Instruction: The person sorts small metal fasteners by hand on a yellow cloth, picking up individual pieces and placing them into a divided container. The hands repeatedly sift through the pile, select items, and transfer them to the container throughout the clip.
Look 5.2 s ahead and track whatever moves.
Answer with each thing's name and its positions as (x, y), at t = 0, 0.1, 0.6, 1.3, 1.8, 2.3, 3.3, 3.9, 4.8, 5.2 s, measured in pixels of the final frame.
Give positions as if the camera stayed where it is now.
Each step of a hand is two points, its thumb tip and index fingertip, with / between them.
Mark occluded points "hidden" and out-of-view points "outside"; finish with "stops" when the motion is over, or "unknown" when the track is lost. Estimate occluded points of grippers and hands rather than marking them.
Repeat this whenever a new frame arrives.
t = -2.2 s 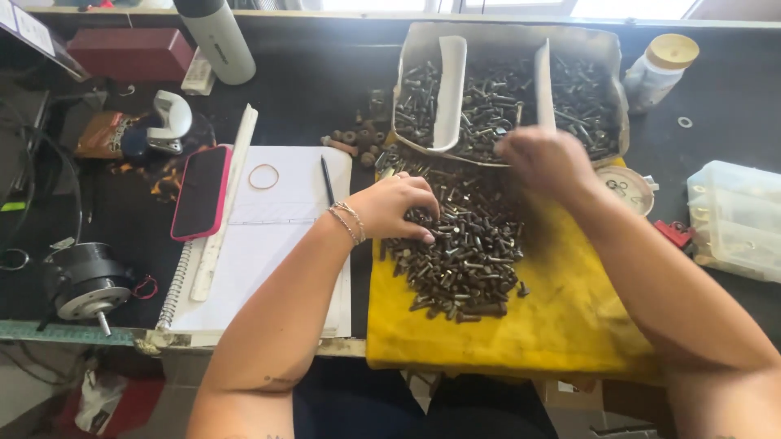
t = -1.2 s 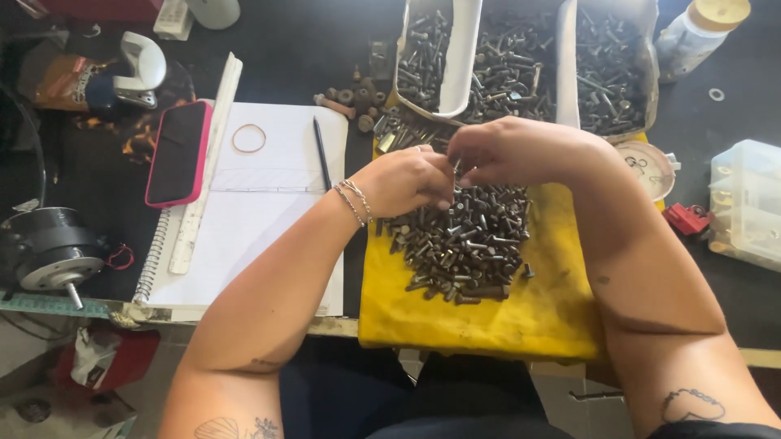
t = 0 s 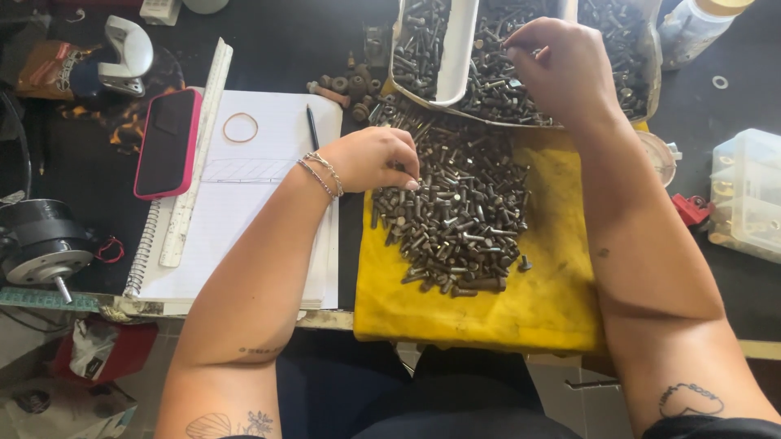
small metal screw: (416, 180) (418, 179) (435, 141) (517, 49) hidden hidden hidden hidden hidden hidden
left hand: (418, 184)/(413, 185) (421, 183)/(416, 185) (436, 122)/(439, 118) (426, 153)/(426, 145) (389, 144)/(382, 124) (396, 151)/(394, 133) (404, 177)/(404, 164) (397, 183)/(409, 156) (410, 194)/(415, 165) (422, 191)/(403, 182)
right hand: (516, 53)/(507, 51) (498, 66)/(491, 62) (442, 156)/(438, 157) (529, 52)/(517, 45) (452, 152)/(441, 133) (469, 160)/(455, 149) (462, 175)/(452, 159) (457, 152)/(448, 147) (457, 144)/(443, 126) (460, 149)/(449, 142)

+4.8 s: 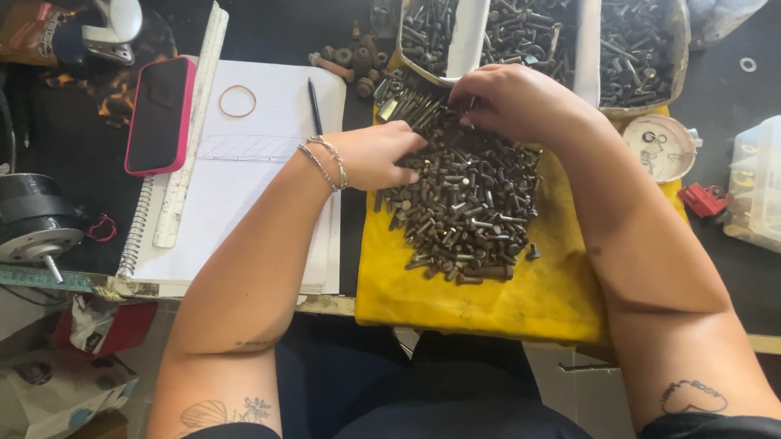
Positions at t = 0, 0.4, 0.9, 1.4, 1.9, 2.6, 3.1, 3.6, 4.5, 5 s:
left hand: (418, 176)/(423, 145) (430, 173)/(411, 163) (430, 185)/(429, 146) (448, 199)/(441, 151) (457, 178)/(434, 148) (477, 190)/(443, 171) (479, 187)/(442, 159) (487, 205)/(473, 141) (435, 115)/(435, 118) (431, 94)/(423, 96)
right hand: (469, 124)/(455, 104) (471, 129)/(460, 121) (480, 131)/(461, 126) (495, 140)/(466, 124) (475, 127)/(454, 119) (495, 133)/(454, 129) (495, 123)/(464, 115) (496, 135)/(472, 128) (481, 110)/(480, 119) (467, 109)/(478, 108)

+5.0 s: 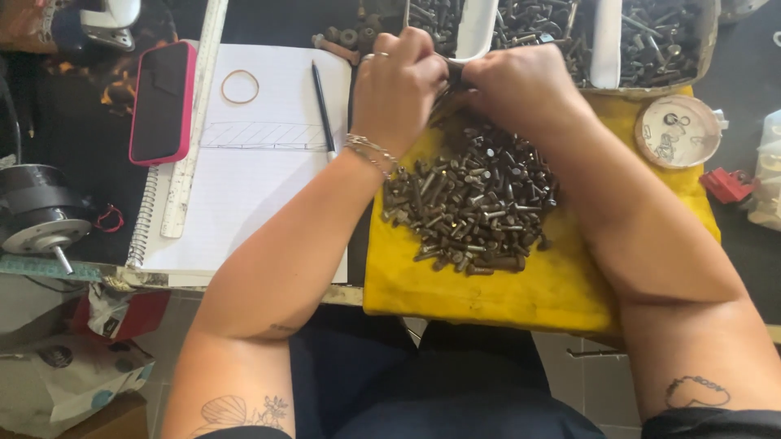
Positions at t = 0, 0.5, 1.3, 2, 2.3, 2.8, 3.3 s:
small bunch of dark screws: (459, 78) (522, 43) (514, 65) hidden hidden hidden hidden
thin metal screw: hidden hidden hidden (481, 128) (474, 121) (469, 115) (457, 100)
left hand: (440, 75)/(431, 78) (447, 85)/(444, 80) (438, 126)/(434, 114) (476, 132)/(468, 127) (468, 125)/(463, 122) (462, 117)/(458, 113) (450, 104)/(447, 97)
right hand: (477, 92)/(489, 90) (506, 60)/(516, 43) (497, 86)/(498, 76) (481, 84)/(478, 77) (481, 85)/(473, 78) (492, 100)/(483, 88) (525, 56)/(517, 57)

